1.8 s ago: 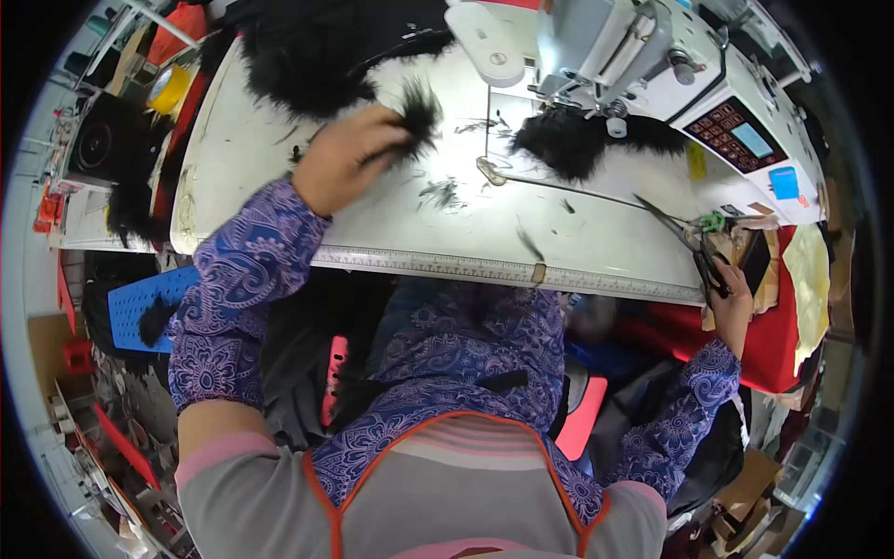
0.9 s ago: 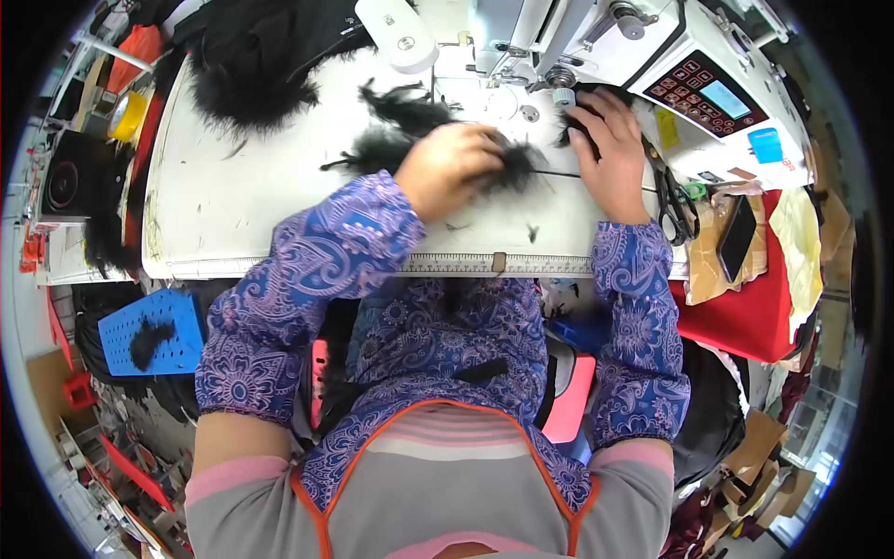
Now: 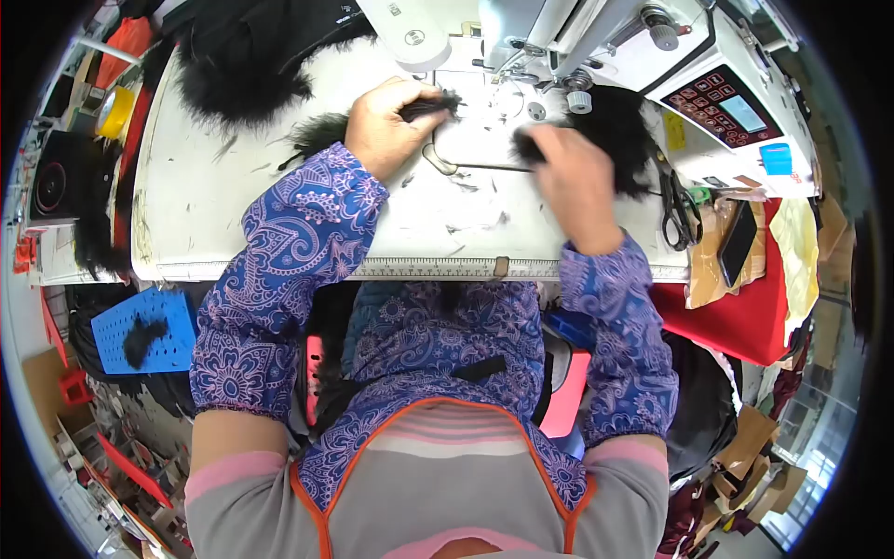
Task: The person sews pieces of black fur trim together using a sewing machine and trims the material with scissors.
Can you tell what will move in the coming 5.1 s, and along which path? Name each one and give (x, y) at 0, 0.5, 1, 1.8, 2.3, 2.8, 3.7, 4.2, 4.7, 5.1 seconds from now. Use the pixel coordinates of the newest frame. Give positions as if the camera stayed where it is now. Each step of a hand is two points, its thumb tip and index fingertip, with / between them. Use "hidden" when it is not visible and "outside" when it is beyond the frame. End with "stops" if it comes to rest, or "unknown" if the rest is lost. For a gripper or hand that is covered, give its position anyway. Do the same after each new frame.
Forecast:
black fur trim strip: (332, 134) (377, 123) (370, 125) (375, 94) (372, 90) (373, 91) (367, 90) (366, 94) (368, 88) (370, 87)
short black fur piece: (534, 143) (519, 141) (509, 138) (521, 107) (524, 103) (523, 102) (524, 112) (528, 106) (526, 100) (510, 100)
left hand: (441, 114)/(439, 97) (477, 134)/(486, 120) (473, 138)/(478, 123) (480, 100)/(485, 89) (481, 96)/(484, 85) (482, 95)/(483, 82) (481, 111)/(485, 96) (480, 98)/(482, 88) (481, 93)/(481, 82) (477, 90)/(477, 79)
right hand: (543, 157)/(532, 135) (505, 145)/(508, 134) (502, 141)/(504, 126) (506, 107)/(510, 91) (506, 101)/(511, 91) (505, 96)/(511, 86) (509, 113)/(513, 101) (511, 105)/(516, 95) (510, 99)/(518, 89) (504, 107)/(525, 94)

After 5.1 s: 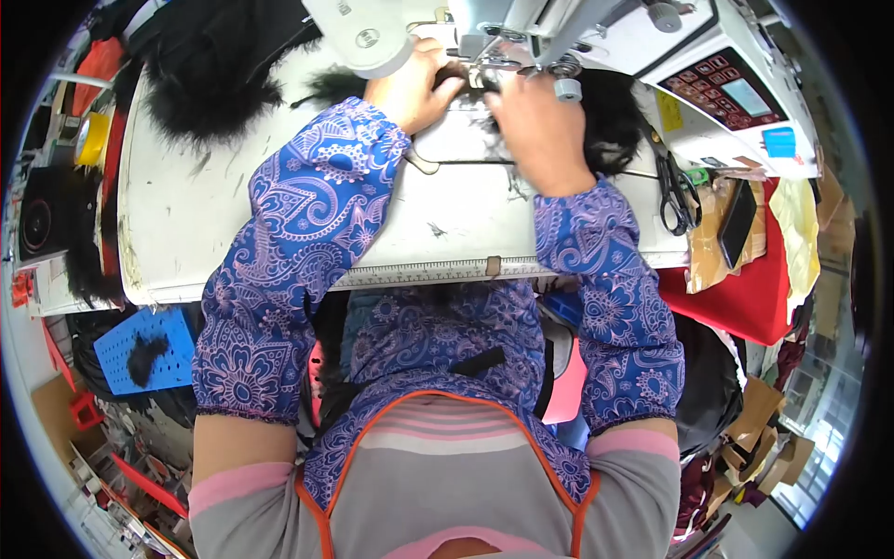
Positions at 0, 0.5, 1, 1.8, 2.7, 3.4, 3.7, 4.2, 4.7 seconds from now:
black-handled scissors: (670, 180) (670, 180) (668, 173) (628, 300) (609, 233) (643, 172) stops
black fur trim strip: (342, 87) (394, 155) (329, 135) (347, 141) (353, 149) (370, 199) (366, 267) (485, 297) (482, 292)
short black fur piece: (492, 89) (504, 190) (522, 182) (514, 165) hidden hidden hidden hidden hidden
left hand: (455, 80)/(454, 68) (329, 144)/(330, 133) (486, 184)/(498, 169) (490, 173)/(492, 149) (492, 194)/(500, 172) (487, 292)/(495, 278) (489, 323)/(490, 305) (463, 300)/(464, 285) (458, 299)/(457, 284)
right hand: (485, 96)/(508, 81) (537, 202)/(535, 186) (670, 209)/(681, 194) (610, 375)/(628, 346) (600, 288)/(622, 277) (511, 293)/(518, 277) (519, 320)/(524, 309) (539, 283)/(542, 277) (533, 276)/(538, 273)

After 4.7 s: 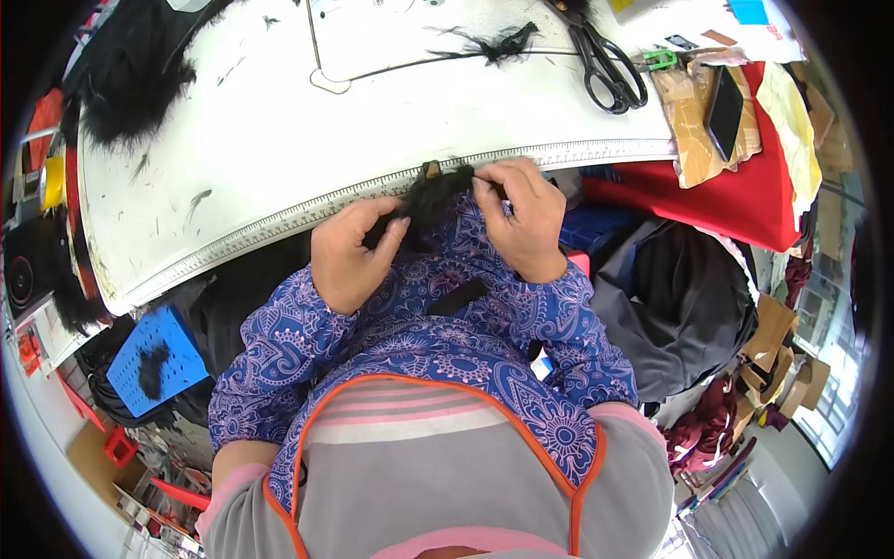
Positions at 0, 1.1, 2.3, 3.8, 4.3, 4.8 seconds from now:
black fur trim strip: (426, 207) (359, 215) (316, 227) hidden hidden (324, 236)
left hand: (401, 220)/(396, 203) (287, 255)/(276, 237) (231, 280)/(219, 274) unknown
right hand: (484, 179)/(487, 174) (498, 167)/(505, 165) (511, 176)/(517, 168) unknown

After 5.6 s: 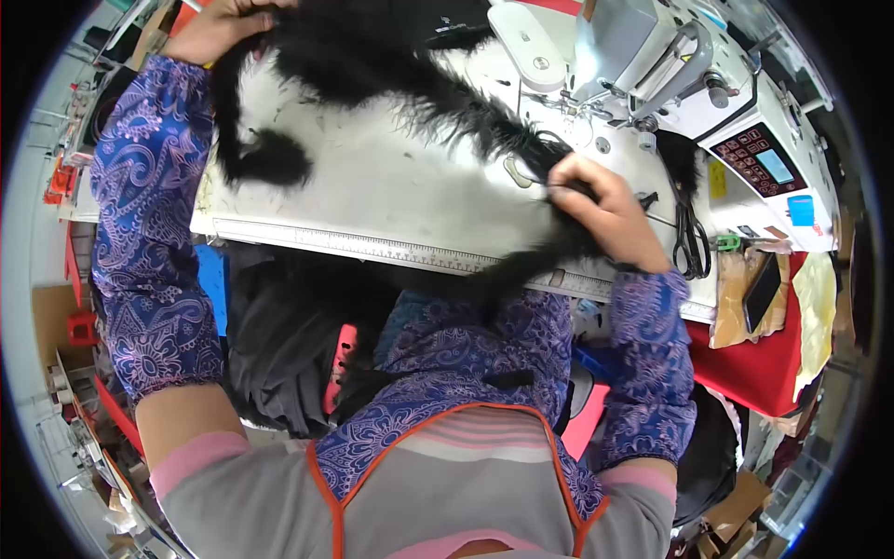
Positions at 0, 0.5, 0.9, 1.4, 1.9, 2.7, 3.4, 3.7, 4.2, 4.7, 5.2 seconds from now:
black fur trim strip: (524, 266) (611, 279) (607, 199) (584, 168) (578, 169) (577, 168) (591, 141) (592, 138) (594, 133) (593, 130) (629, 233)
long black fur trim strip: (349, 70) (395, 79) (395, 58) (402, 56) (405, 50) (405, 52) (361, 68) (367, 68) (365, 73) (359, 72) (346, 84)
left hand: (277, 31)/(294, 18) (545, 181)/(555, 169) (525, 151)/(531, 146) (543, 163)/(552, 148) (532, 156)/(540, 142) (542, 156)/(546, 143) (555, 128)/(557, 119) (557, 126)/(558, 116) (560, 122)/(559, 112) (561, 119)/(558, 108) (476, 99)/(478, 91)
right hand: (558, 195)/(557, 191) (581, 192)/(568, 179) (610, 204)/(606, 190) (570, 163)/(574, 153) (573, 166)/(571, 153) (571, 164)/(567, 151) (574, 137)/(580, 129) (575, 134)/(581, 126) (580, 126)/(585, 125) (577, 123)/(585, 120) (616, 209)/(614, 198)

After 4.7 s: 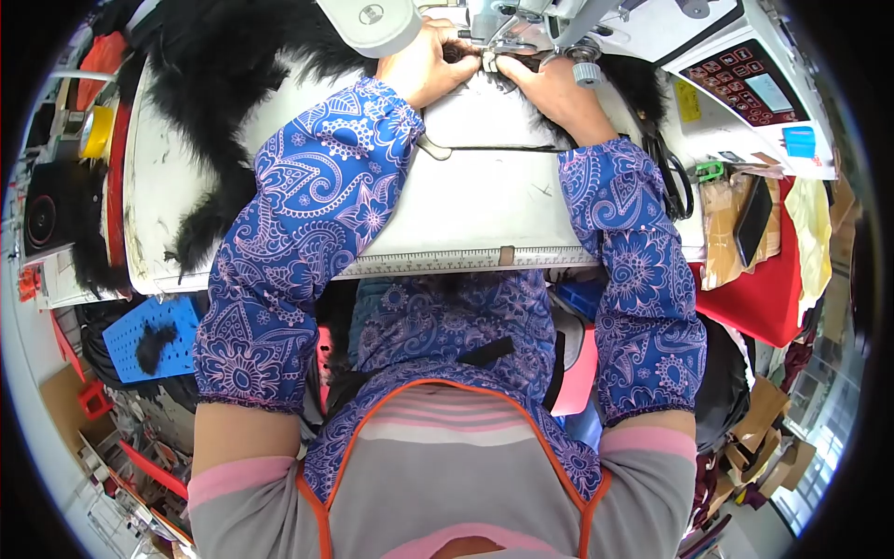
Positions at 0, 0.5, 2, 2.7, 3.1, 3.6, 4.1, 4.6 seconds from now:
black-handled scissors: (665, 166) (665, 166) (648, 140) (636, 276) (546, 281) (568, 273) (664, 176) (672, 199)
black fur trim strip: (522, 66) (586, 189) (435, 82) (440, 101) (468, 114) (490, 122) (69, 155) (319, 262)
long black fur trim strip: (223, 91) (214, 110) (213, 95) (200, 103) (204, 101) (218, 100) (235, 115) (162, 228)
left hand: (476, 63)/(471, 51) (365, 70)/(365, 59) (468, 136)/(463, 125) (442, 140)/(438, 130) (484, 163)/(484, 148) (474, 182)/(470, 151) unknown
right hand: (499, 62)/(510, 56) (565, 164)/(561, 148) (645, 184)/(658, 152) (610, 347)/(636, 320) (527, 353)/(565, 323) (544, 329)/(574, 307) (668, 212)/(676, 180) (341, 227)/(330, 186)

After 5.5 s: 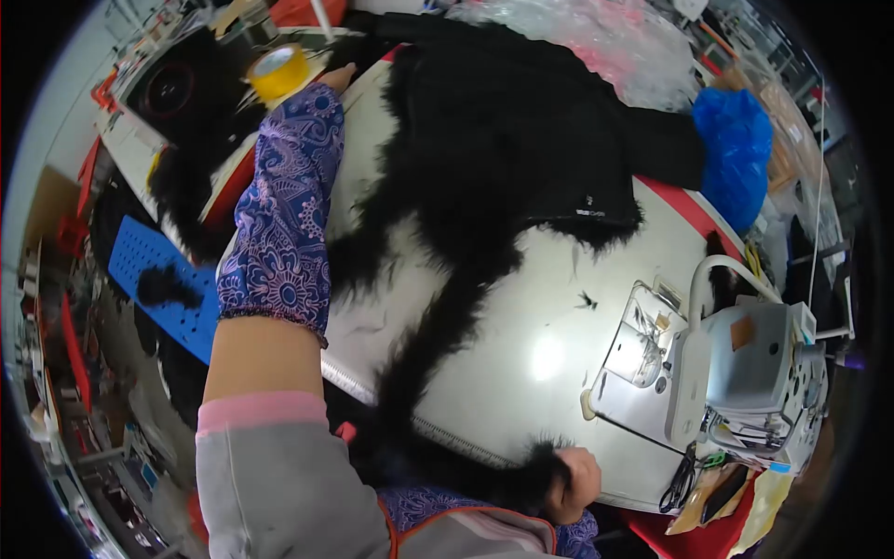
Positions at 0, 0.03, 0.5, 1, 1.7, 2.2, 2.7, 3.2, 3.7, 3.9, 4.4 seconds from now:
black fur trim strip: (468, 472) (470, 472) (472, 485) (509, 478) (555, 466) (520, 465) (524, 440) (534, 446) (544, 448) (548, 444) (552, 443)
long black fur trim strip: (447, 307) (450, 308) (446, 324) (439, 330) (425, 341) (427, 361) (437, 326) (453, 329) (462, 330) (458, 325) (464, 322)
black fur trim strip: (352, 56) (351, 55) (299, 38) (368, 108) (544, 332) (616, 434) (653, 451) (666, 458) (673, 451) (676, 447) (679, 435)
left hand: (354, 63)/(349, 73) (359, 64)/(351, 74) outside unknown

